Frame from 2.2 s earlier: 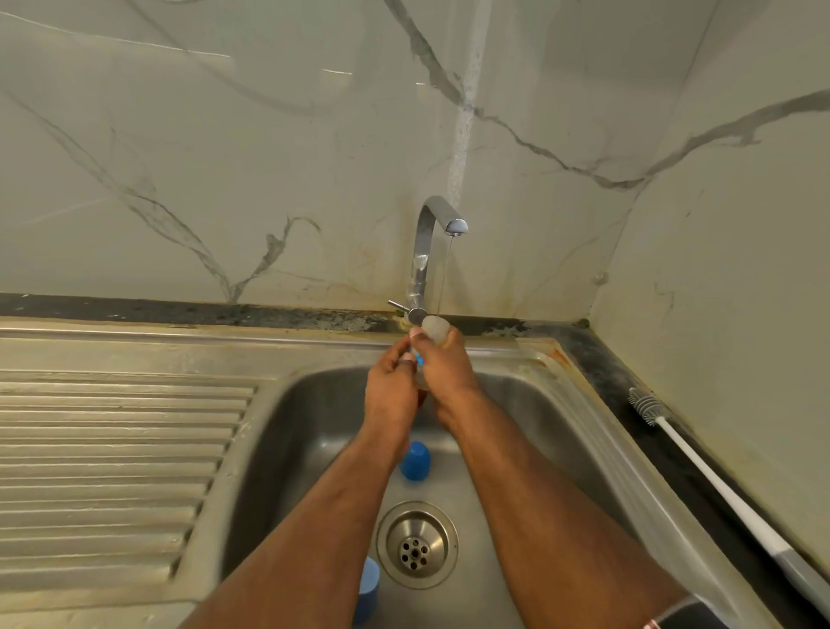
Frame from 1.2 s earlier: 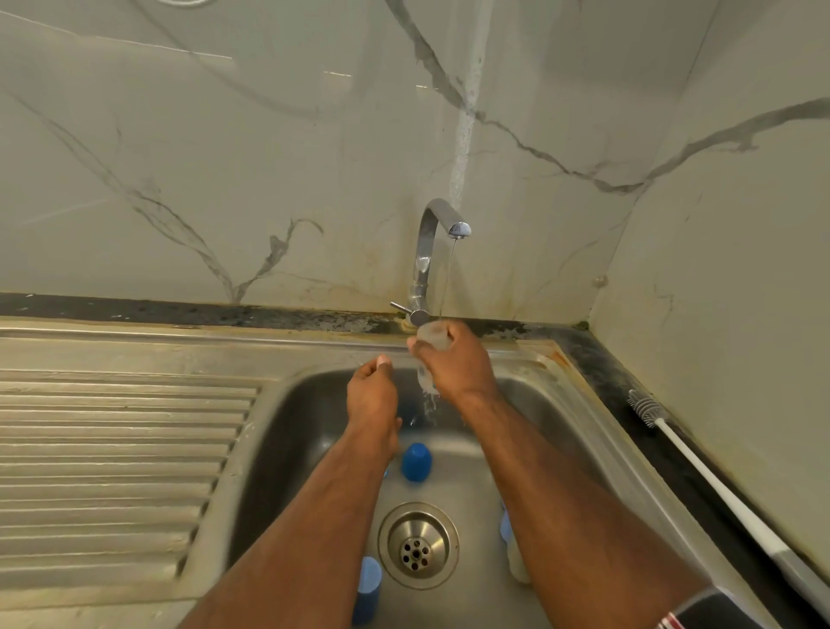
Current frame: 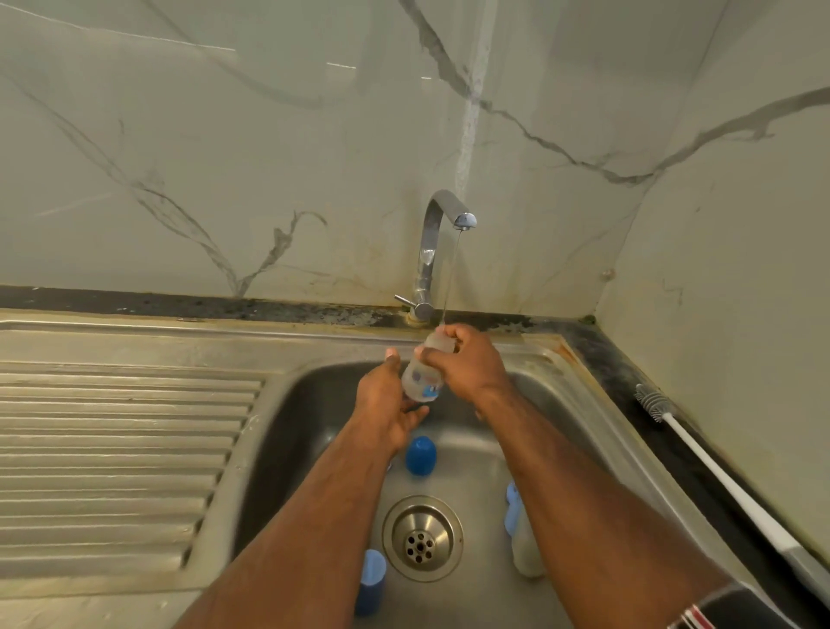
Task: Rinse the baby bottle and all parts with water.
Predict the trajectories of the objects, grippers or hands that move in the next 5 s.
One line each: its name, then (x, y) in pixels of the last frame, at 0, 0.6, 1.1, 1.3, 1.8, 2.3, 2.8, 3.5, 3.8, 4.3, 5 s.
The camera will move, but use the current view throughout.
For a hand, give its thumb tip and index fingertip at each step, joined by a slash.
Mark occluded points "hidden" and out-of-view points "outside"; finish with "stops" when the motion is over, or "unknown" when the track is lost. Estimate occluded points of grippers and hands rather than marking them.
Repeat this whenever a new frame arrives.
clear baby bottle with blue print: (427, 368) (427, 346) (419, 357) (361, 347) (103, 349) (68, 363) stops
light blue collar with nipple: hidden (379, 460) (379, 460) (379, 460) (379, 460) (379, 460) (379, 460) (379, 460) (379, 460) (381, 444) (430, 368)
left hand: (398, 353)/(414, 366) (418, 357)/(402, 329) (423, 379)/(411, 348) (368, 371)/(343, 340) (91, 384)/(84, 339) (51, 390)/(44, 352) (67, 396)/(33, 353) (260, 384)/(266, 335) (365, 432)/(370, 402) (360, 427)/(360, 396) (424, 373)/(434, 367)
right hand: (422, 336)/(437, 324) (437, 331)/(426, 335) (407, 361)/(436, 333) (343, 360)/(374, 331) (104, 377)/(127, 318) (62, 404)/(80, 326) (53, 414)/(73, 345) (274, 386)/(279, 349) (400, 435)/(393, 410) (389, 433)/(380, 431) (444, 366)/(441, 351)

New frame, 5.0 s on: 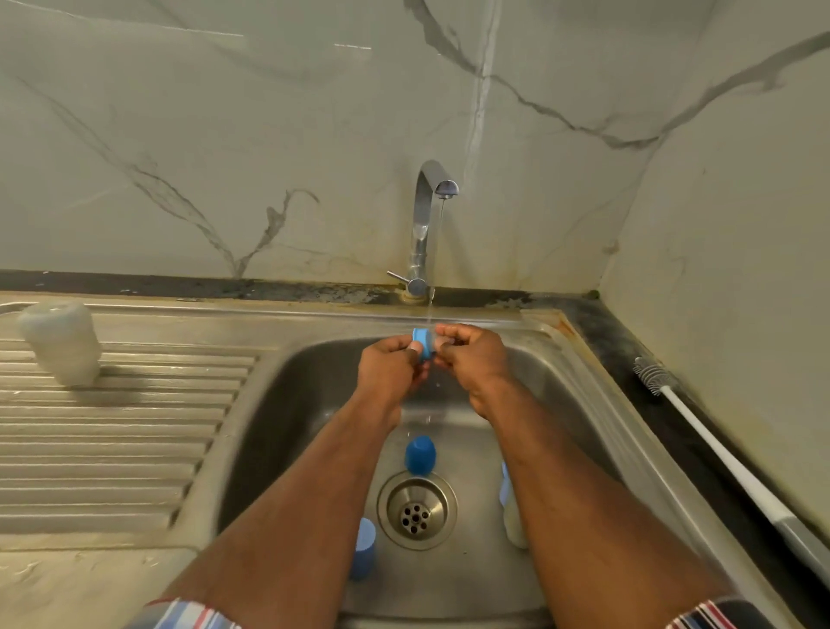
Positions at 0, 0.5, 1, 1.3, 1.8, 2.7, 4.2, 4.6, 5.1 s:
light blue collar with nipple: (423, 344) (425, 335) (424, 334) (429, 327) (421, 330) (438, 347) (415, 338) stops
left hand: (415, 348)/(425, 342) (418, 348)/(427, 341) (413, 348)/(427, 337) (412, 337)/(423, 333) (410, 349)/(418, 331) (416, 347)/(435, 333) (403, 343)/(415, 326) (398, 343)/(405, 324) (410, 346)/(411, 328)
right hand: (436, 341)/(433, 326) (437, 318)/(429, 316) (434, 340)/(425, 316) (422, 334)/(432, 322) (413, 335)/(421, 324) (427, 341)/(428, 325) (412, 325)/(413, 328) (414, 339)/(407, 347) (419, 336)/(426, 310)

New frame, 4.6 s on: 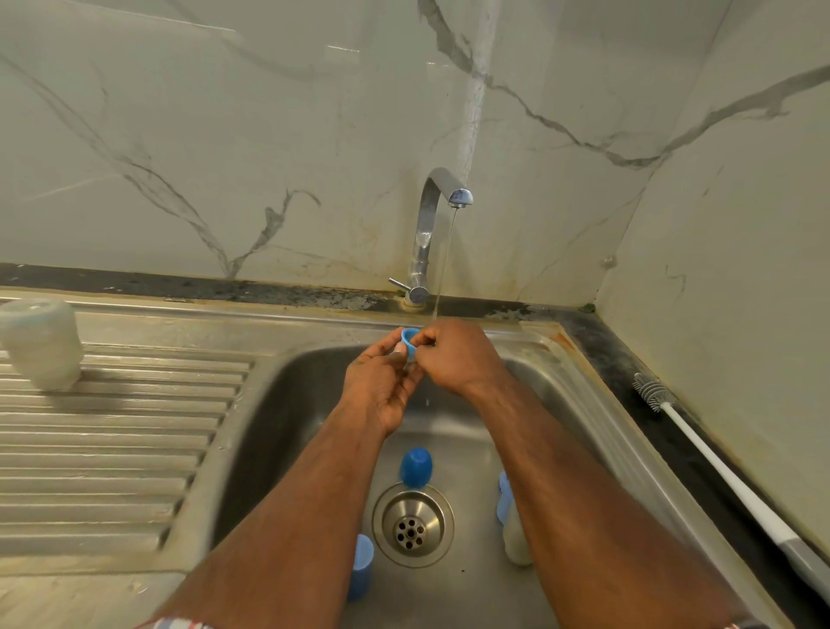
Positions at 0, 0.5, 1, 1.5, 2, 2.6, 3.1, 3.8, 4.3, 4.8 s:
light blue collar with nipple: (411, 344) (416, 341) (434, 328) (434, 333) (417, 355) (394, 383) (413, 387) (388, 375) (393, 369) (408, 377)
blue dome bottle cap: (415, 467) (415, 467) (415, 467) (415, 467) (415, 467) (418, 363) (428, 354) (435, 322) (425, 346) (425, 367)
left hand: (401, 353)/(407, 333) (413, 356)/(413, 337) (397, 350)/(409, 347) (422, 354)/(432, 346) (403, 331)/(400, 340) (383, 349)/(387, 345) (415, 347)/(417, 335) (382, 342)/(387, 359) (396, 348)/(398, 355) (418, 358)/(422, 342)
right hand: (417, 349)/(410, 356) (421, 345)/(428, 319) (418, 333)/(439, 304) (425, 331)/(428, 319) (433, 381)/(425, 382) (418, 367)/(419, 347) (419, 326)/(439, 331) (420, 329)/(440, 316) (415, 337)/(428, 316) (422, 337)/(411, 353)

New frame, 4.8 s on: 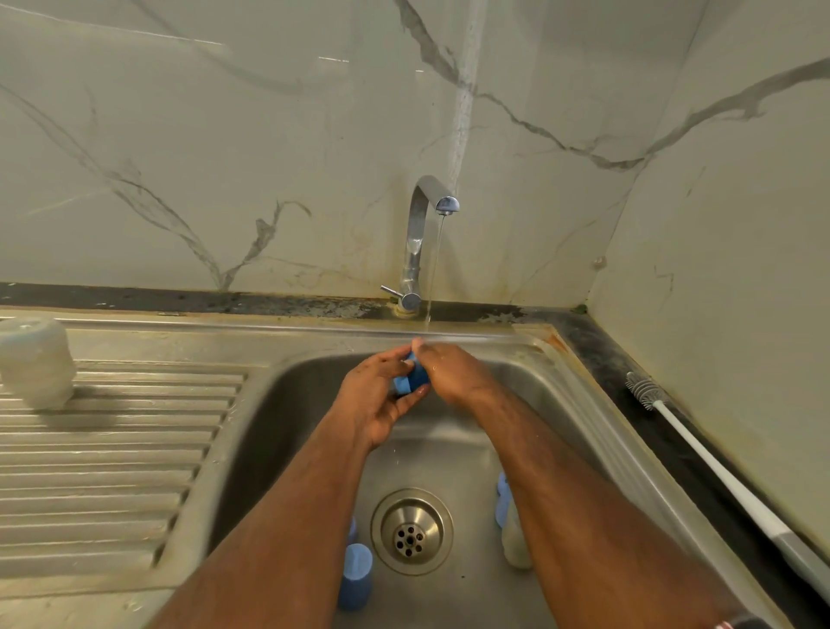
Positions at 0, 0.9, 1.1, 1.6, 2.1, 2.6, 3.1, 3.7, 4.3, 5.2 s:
light blue collar with nipple: (402, 384) (403, 359) (407, 361) (399, 357) (387, 358) (412, 362) (430, 361) (381, 352) (389, 358) (414, 365)
blue dome bottle cap: (418, 374) (420, 341) (430, 349) (427, 351) (428, 340) (427, 338) (445, 324) (434, 314) (430, 339) hidden
left hand: (411, 365)/(415, 349) (403, 341)/(402, 328) (421, 350)/(415, 333) (389, 330)/(396, 340) (373, 345)/(380, 344) (426, 370)/(413, 346) (435, 368)/(421, 334) (370, 344)/(373, 342) (383, 350)/(386, 346) (408, 363)/(412, 353)
right hand: (414, 343)/(404, 360) (412, 353)/(406, 343) (421, 327)/(415, 338) (403, 358)/(423, 342) (415, 353)/(420, 324) (416, 364)/(420, 318) (434, 349)/(449, 304) (412, 340)/(436, 310) (437, 329)/(414, 337) (389, 301)/(420, 297)

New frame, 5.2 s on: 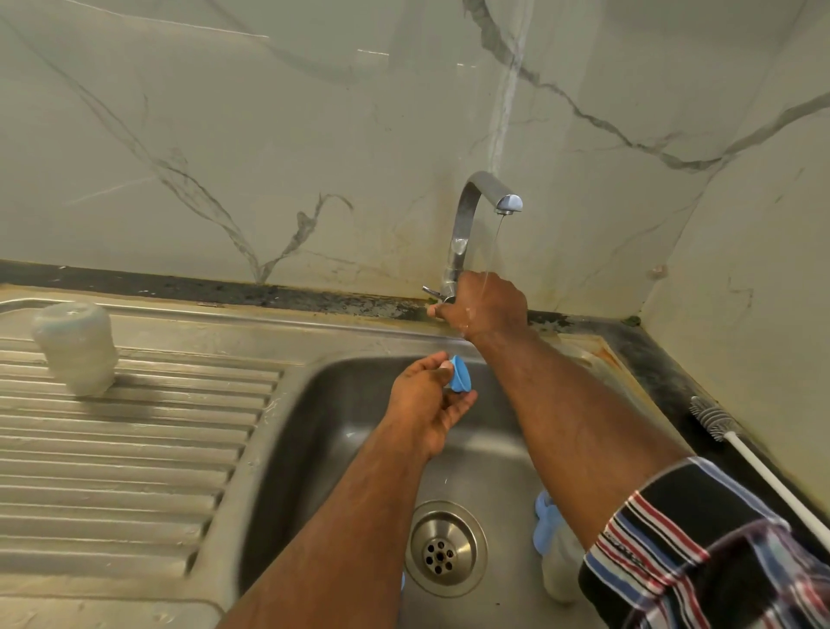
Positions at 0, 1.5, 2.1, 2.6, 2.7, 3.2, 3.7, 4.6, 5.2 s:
light blue collar with nipple: (456, 374) (262, 386) (160, 380) (171, 379) stops
blue dome bottle cap: hidden (357, 375) (230, 368) stops
plain translucent baby bottle: hidden (321, 550) (321, 550) (321, 550) (321, 550) (378, 455) (428, 373) (481, 312) (490, 310)
chrome faucet handle: (436, 294) (453, 292) (453, 292) (453, 292) (453, 292) (453, 292) (453, 292) (446, 290) (436, 301)
left hand: (449, 371)/(453, 360) (277, 388)/(256, 347) (165, 381)/(160, 346) (166, 374)/(152, 314) (175, 363)/(169, 308) (305, 379)/(319, 353) (401, 333)/(416, 347) (426, 316)/(442, 291) (428, 340)/(429, 339)
right hand: (431, 303)/(464, 301) (347, 401)/(360, 351) (218, 391)/(233, 344) (236, 381)/(251, 337) (264, 369)/(269, 353) (300, 569)/(292, 506) (424, 386)/(441, 352) (463, 323)/(496, 292) (467, 341)/(501, 313)

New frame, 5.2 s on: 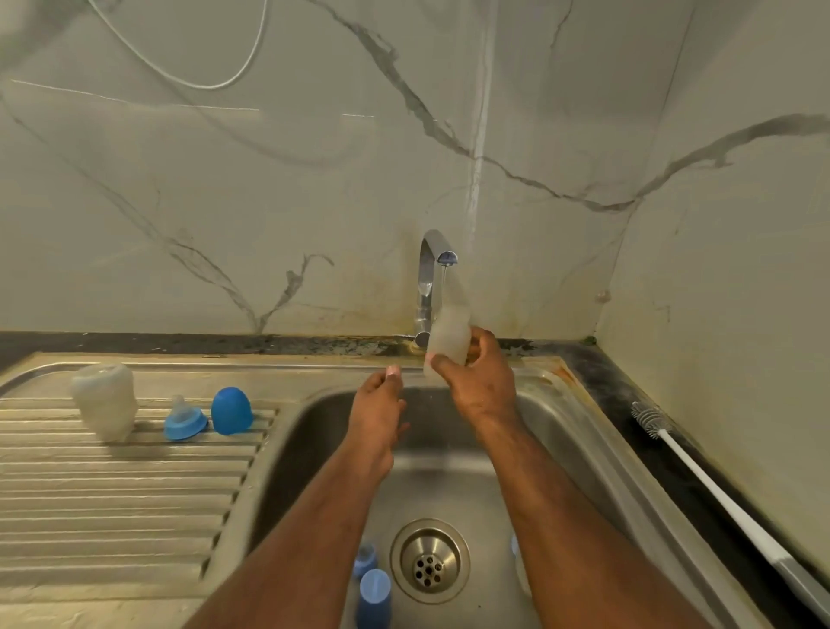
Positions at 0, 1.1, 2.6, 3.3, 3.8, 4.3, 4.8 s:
plain translucent baby bottle: (447, 341) (442, 344) (431, 351) (430, 358) (433, 357) (427, 387) (439, 366)
left hand: (398, 371)/(400, 369) (403, 366)/(411, 365) (418, 374)/(434, 361) (414, 375)/(428, 359) (394, 379)/(400, 375) (400, 381)/(410, 381) (424, 378)/(435, 373)
right hand: (428, 368)/(458, 343) (423, 374)/(452, 336) (418, 316)/(433, 338) (420, 335)/(434, 329) (411, 352)/(438, 339) (403, 366)/(427, 349) (436, 333)/(446, 325)

